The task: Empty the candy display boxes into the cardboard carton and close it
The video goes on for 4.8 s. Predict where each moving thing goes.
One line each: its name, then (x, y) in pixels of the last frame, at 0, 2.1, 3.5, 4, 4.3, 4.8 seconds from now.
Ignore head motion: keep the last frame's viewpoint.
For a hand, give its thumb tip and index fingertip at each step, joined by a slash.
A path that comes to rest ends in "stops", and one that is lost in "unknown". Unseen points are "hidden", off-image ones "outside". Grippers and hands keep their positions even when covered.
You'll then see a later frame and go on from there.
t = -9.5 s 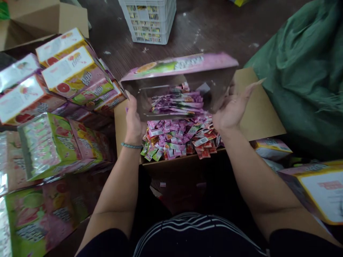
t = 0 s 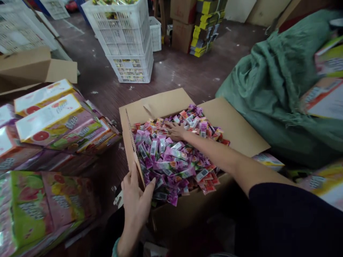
large brown cardboard carton: (182, 158) (195, 165) (186, 186) (189, 172) (190, 165) (180, 160)
pile of small candy packets: (177, 151) (197, 150) (181, 160) (202, 160) stops
left hand: (152, 177)/(138, 163) (193, 191)/(162, 161) (164, 209)/(141, 173) (182, 187)/(163, 162) (184, 180)/(170, 161) (200, 169)/(196, 150)
right hand: (164, 135)/(160, 128) (279, 153)/(273, 143) (163, 208)/(154, 190) (205, 173)/(200, 166) (307, 141)/(266, 135) (206, 178)/(202, 163)

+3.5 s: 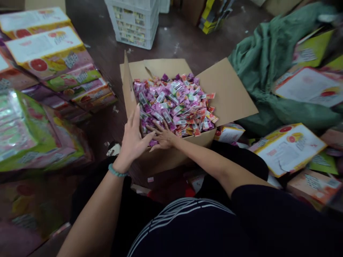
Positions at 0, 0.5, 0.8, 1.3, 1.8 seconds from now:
large brown cardboard carton: (174, 118) (176, 119) (177, 118) (170, 116) (181, 111)
pile of small candy packets: (173, 106) (190, 95) stops
left hand: (155, 131)/(139, 104) (169, 127)/(156, 111) (171, 127)/(161, 114) (184, 124)/(184, 110) (186, 116)/(178, 102)
right hand: (149, 149)/(144, 137) (188, 122)/(185, 118) (261, 105)/(238, 104) (188, 133)/(187, 122) (226, 105)/(221, 105)

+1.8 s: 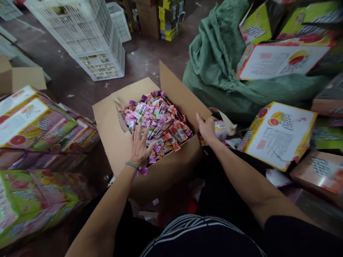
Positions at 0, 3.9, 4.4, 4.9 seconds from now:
large brown cardboard carton: (153, 136) (150, 129) (150, 129) (147, 131)
left hand: (157, 140)/(149, 127) (150, 151)/(132, 142) (146, 148)/(129, 140) (145, 147)/(129, 139)

